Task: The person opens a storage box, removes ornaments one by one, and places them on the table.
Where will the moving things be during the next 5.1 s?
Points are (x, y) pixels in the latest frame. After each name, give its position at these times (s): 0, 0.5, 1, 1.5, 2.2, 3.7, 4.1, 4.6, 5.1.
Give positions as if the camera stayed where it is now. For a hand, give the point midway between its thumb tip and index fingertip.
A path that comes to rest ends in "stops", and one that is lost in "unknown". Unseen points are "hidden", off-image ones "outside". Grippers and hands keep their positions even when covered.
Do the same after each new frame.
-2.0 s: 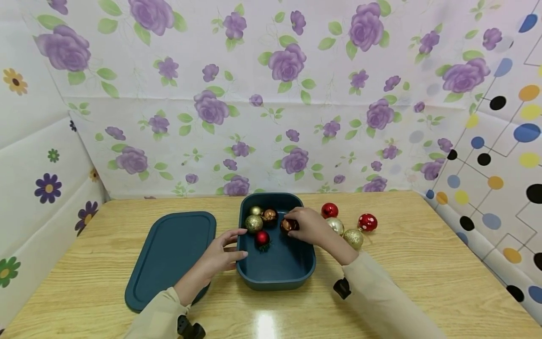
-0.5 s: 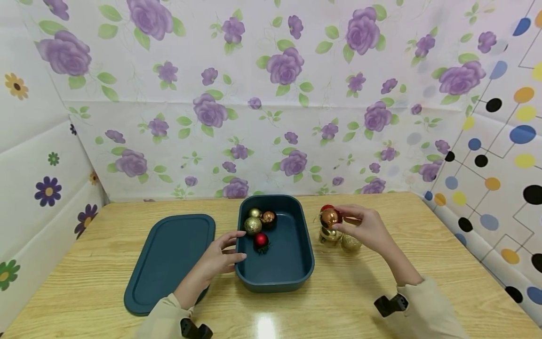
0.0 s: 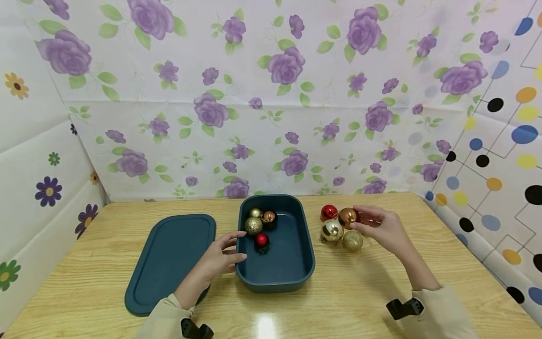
shiny copper ball ornament: (347, 218) (363, 222) (369, 232) (370, 238) stops
right hand: (347, 215) (362, 219) (368, 227) (366, 233) (366, 234) (300, 219) (270, 231) (258, 238) (258, 240)

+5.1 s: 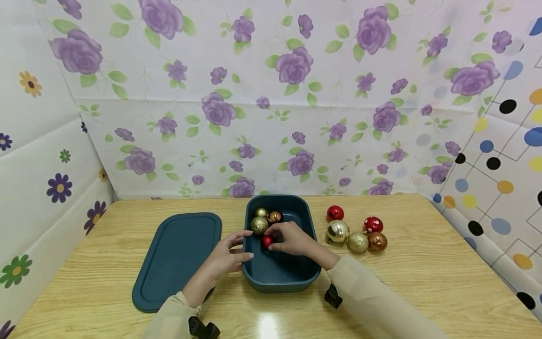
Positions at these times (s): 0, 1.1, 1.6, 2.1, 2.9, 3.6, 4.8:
matte red ball ornament: (268, 242) (285, 239) (318, 234) (339, 249) (341, 255) stops
right hand: (264, 239) (282, 235) (315, 234) (335, 246) (337, 250) (341, 247) (280, 215)

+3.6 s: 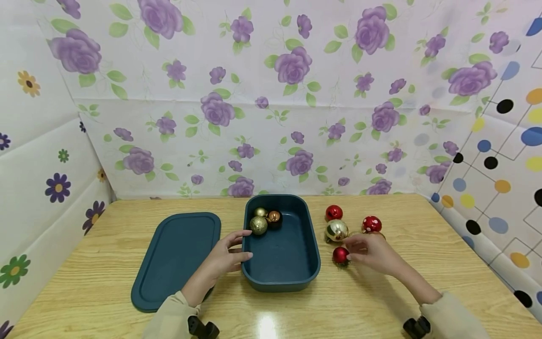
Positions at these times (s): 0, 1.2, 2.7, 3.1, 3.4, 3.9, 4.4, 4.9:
shiny copper ball ornament: (274, 218) (274, 218) (274, 217) (274, 218) (280, 218) (316, 209) (364, 203) (380, 209)
right hand: (340, 247) (279, 214) (269, 217) (270, 218) (276, 218) (313, 210) (361, 202) (376, 207)

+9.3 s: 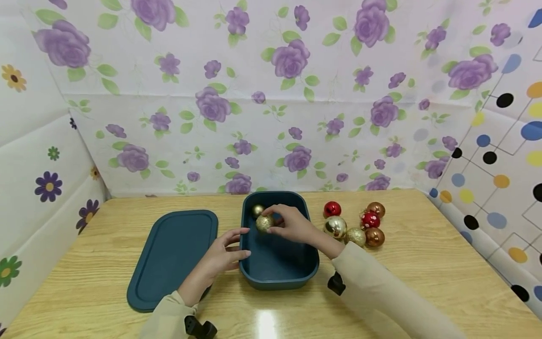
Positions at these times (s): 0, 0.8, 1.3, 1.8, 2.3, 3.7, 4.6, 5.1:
glittery gold ball ornament: (265, 223) (315, 222) (349, 236) (361, 251) (360, 257) (366, 261) stops
right hand: (262, 222) (313, 221) (345, 233) (356, 251) (355, 253) (345, 238) (277, 214) (261, 212)

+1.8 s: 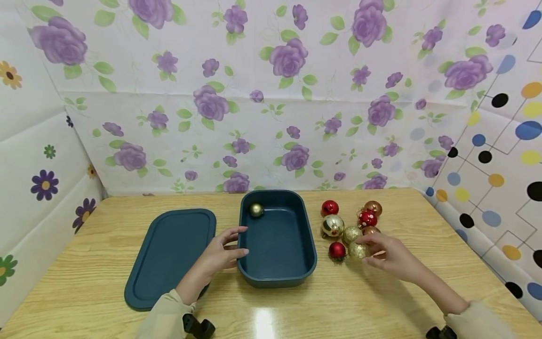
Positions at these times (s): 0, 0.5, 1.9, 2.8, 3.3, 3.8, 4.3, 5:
small matte gold ball ornament: (256, 210) (256, 210) (256, 210) (256, 210) (256, 210) (256, 210) (253, 224) (260, 235)
right hand: (353, 250) (353, 252) (342, 237) (275, 213) (259, 211) (256, 213) (251, 224) (258, 233)

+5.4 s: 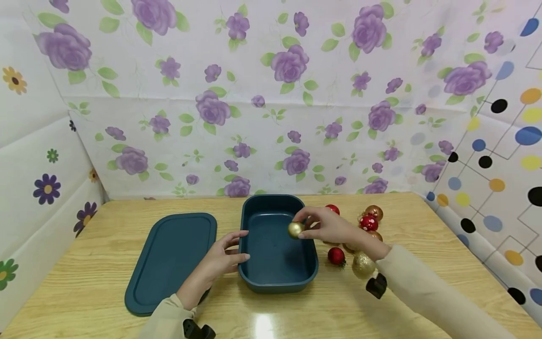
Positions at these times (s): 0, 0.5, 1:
small matte gold ball ornament: (296, 230) (342, 220) (383, 220)
right hand: (292, 228) (339, 219) (378, 219)

